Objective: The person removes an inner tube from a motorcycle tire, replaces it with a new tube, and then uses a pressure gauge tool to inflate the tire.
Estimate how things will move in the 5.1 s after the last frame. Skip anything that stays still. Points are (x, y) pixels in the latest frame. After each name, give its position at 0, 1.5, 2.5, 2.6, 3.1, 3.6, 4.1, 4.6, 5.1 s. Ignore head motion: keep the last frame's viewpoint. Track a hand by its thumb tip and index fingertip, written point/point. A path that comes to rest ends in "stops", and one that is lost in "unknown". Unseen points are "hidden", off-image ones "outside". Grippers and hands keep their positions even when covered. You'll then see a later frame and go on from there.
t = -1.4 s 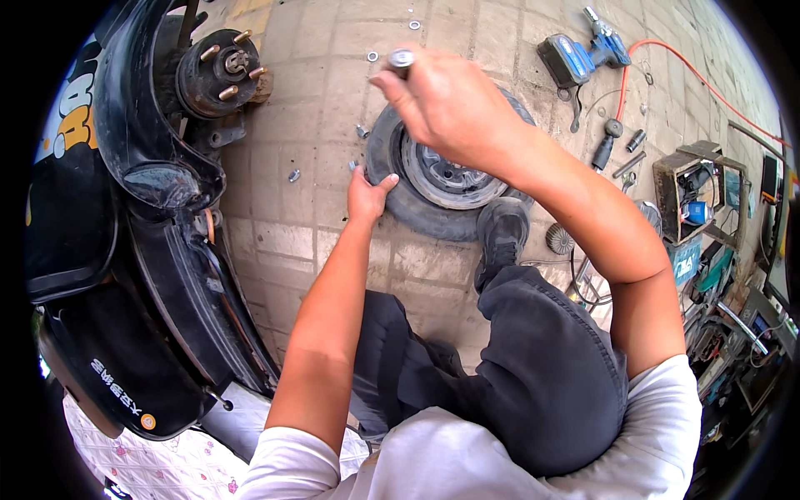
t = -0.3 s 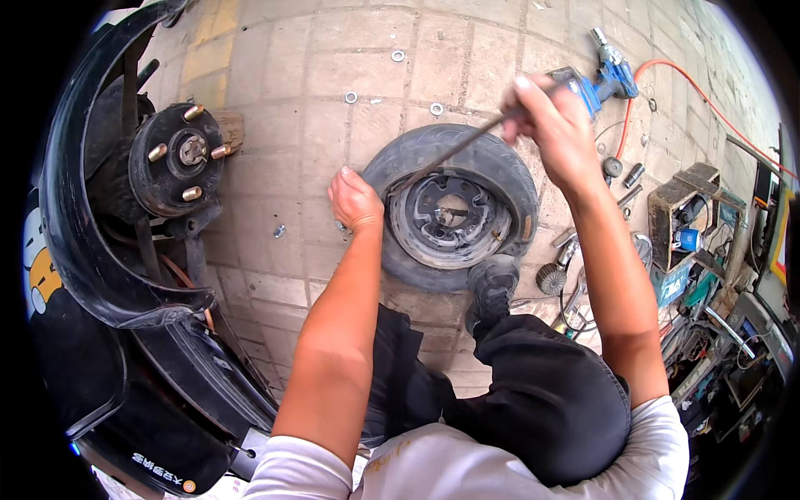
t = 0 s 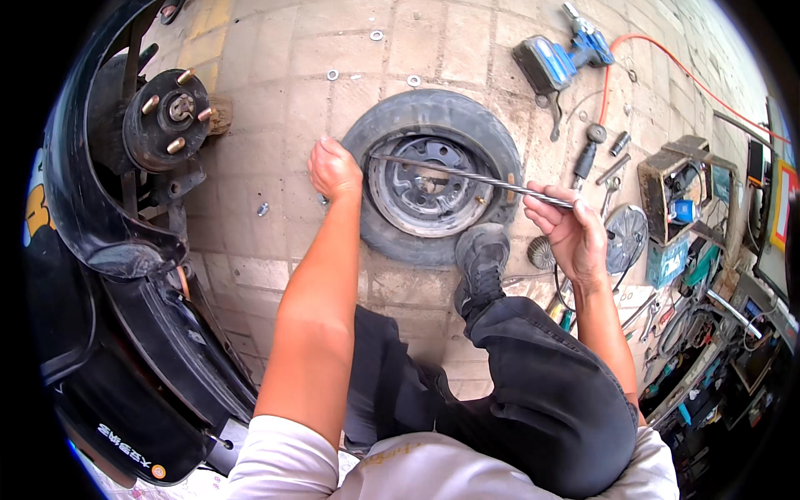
small black tire on steel rim: (430, 177) (433, 176) (438, 175) (433, 175) (438, 173) (435, 173) (431, 164) (458, 162) (465, 167)
long steel tire lever: (472, 176) (472, 209) (448, 206) (434, 193) (409, 37) (500, 116) (489, 201) (486, 178) (481, 176)
left hand: (326, 139)/(329, 145) (364, 126)/(342, 128) (375, 124)/(353, 128) (369, 127)/(348, 131) (383, 120)/(359, 124) (376, 119)/(353, 120) (363, 130)/(338, 125) (393, 169)/(361, 162) (400, 149)/(368, 128)
right hand: (577, 199)/(547, 187) (514, 274)/(515, 240) (472, 265)/(480, 254) (450, 232)/(464, 220) outside (584, 109)/(589, 127) (538, 243)/(538, 233) (522, 234)/(521, 240) (516, 226)/(514, 242)

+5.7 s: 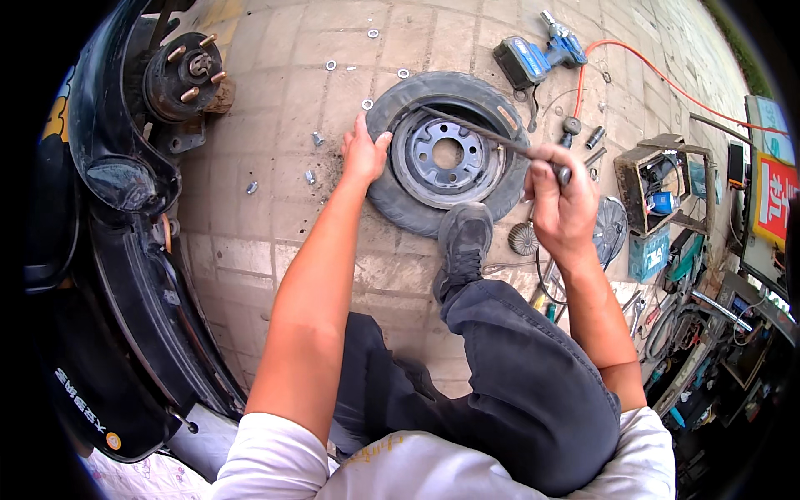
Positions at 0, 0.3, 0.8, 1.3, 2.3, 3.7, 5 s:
long steel tire lever: (494, 136) (438, 66) (394, 35) (488, 41) (468, 141) (499, 188) (493, 32)
left hand: (388, 137)/(358, 113) (386, 140)/(355, 118) (382, 102)/(364, 110) (386, 104)/(368, 110) (385, 137)/(362, 98) (389, 150)/(358, 108) (400, 142)/(370, 99)
right hand: (531, 164)/(531, 154) (460, 28)/(465, 32) outside (537, 1)/(548, 19) (473, 159)/(475, 170) (509, 255)/(509, 228) outside

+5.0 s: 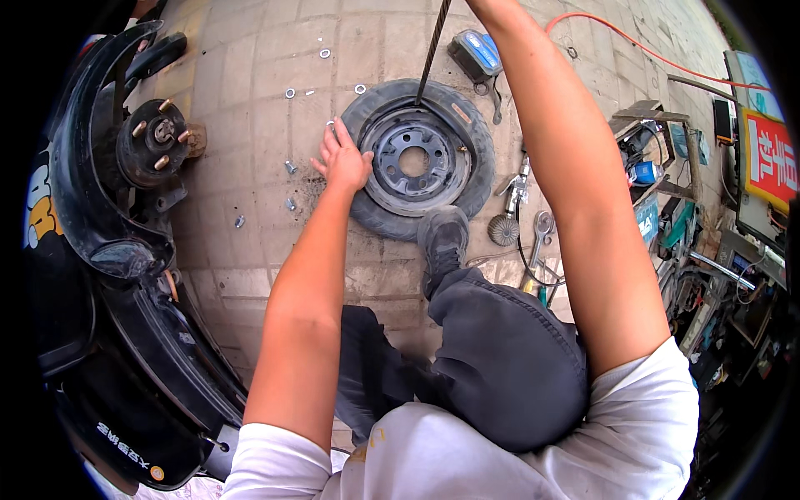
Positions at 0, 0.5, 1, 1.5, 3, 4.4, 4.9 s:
long steel tire lever: (435, 40) (419, 58) (399, 67) (398, 63) (386, 74) (349, 80) (349, 80)
left hand: (370, 156)/(333, 120) (367, 164)/(336, 127) (360, 165)/(330, 128) (372, 163)/(341, 128) (377, 45)/(368, 30) (362, 153)/(319, 132) (357, 146)/(318, 121)
right hand: outside outside (370, 24)/(378, 27) (375, 48)/(384, 43) (463, 101)/(466, 108) (454, 155)/(484, 134) (447, 177)/(470, 169)

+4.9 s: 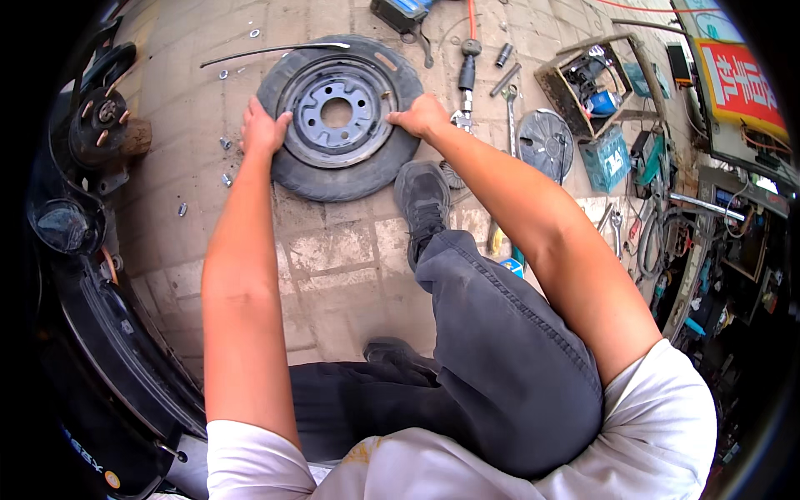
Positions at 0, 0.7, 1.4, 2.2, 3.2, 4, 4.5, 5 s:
small black tire on steel rim: (338, 116) (301, 146) stops
tire inflator with digital gauge and black hose: (459, 140) (436, 145) (458, 135) (446, 153) (446, 150) (457, 147) (464, 146) (467, 148)
left hand: (289, 114)/(250, 98) (283, 153)/(266, 129) (327, 168)/(350, 165) (347, 167)/(336, 151) (349, 164)/(349, 155) (364, 149)/(343, 155) stops
right hand: (384, 128)/(410, 120) (553, 198)/(563, 207) (410, 179)/(403, 163) (364, 164)/(363, 145) (363, 160)/(356, 145) (437, 132)/(472, 132) (451, 127)/(475, 126) (455, 136)/(480, 127)

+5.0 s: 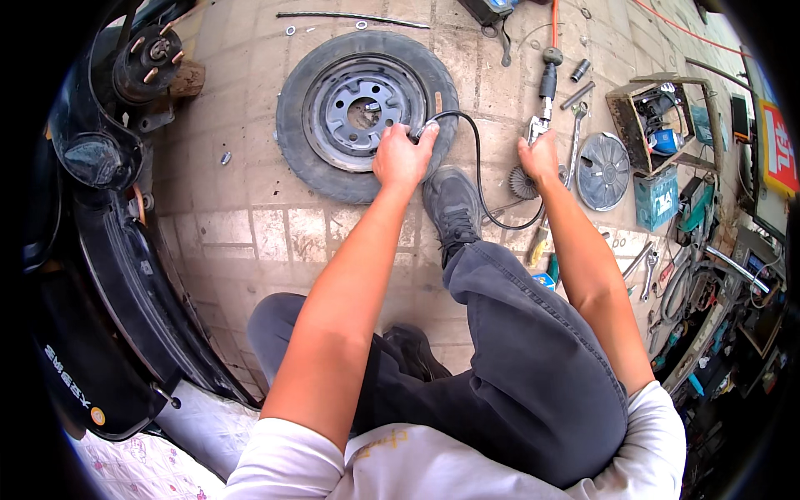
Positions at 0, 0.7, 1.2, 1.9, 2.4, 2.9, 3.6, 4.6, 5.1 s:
tire inflator with digital gauge and black hose: (531, 155) (530, 154) (529, 155) (529, 153) (528, 152) (526, 152) (529, 153) (525, 152) (575, 145)
right hand: (521, 140)/(547, 137) (516, 137)/(543, 135) (518, 140)/(539, 137) (515, 140)/(538, 137) (513, 140)/(538, 137) (512, 140)/(537, 135) (516, 142)/(538, 138) (512, 139)/(533, 136) (615, 115)/(547, 88)

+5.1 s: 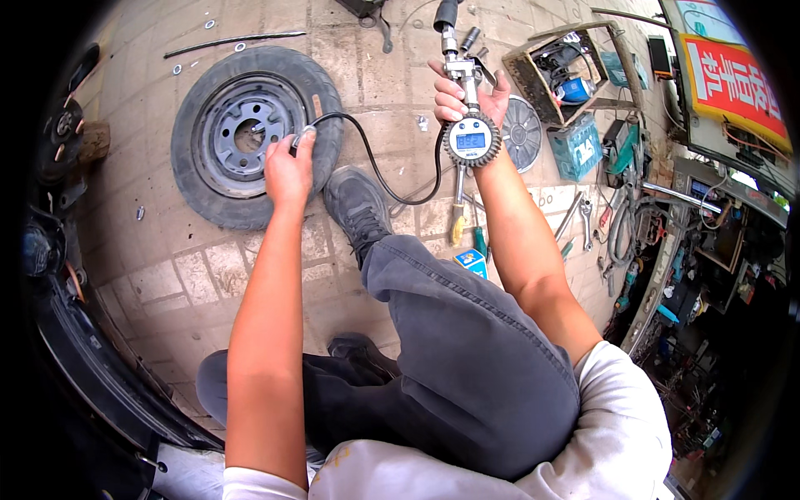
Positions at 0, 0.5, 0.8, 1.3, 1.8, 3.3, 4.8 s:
right hand: (506, 74)/(428, 64) (533, 66)/(425, 48) (507, 63)/(418, 45) (499, 63)/(420, 49) (481, 56)/(412, 47) (501, 57)/(415, 50) (474, 59)/(407, 49)

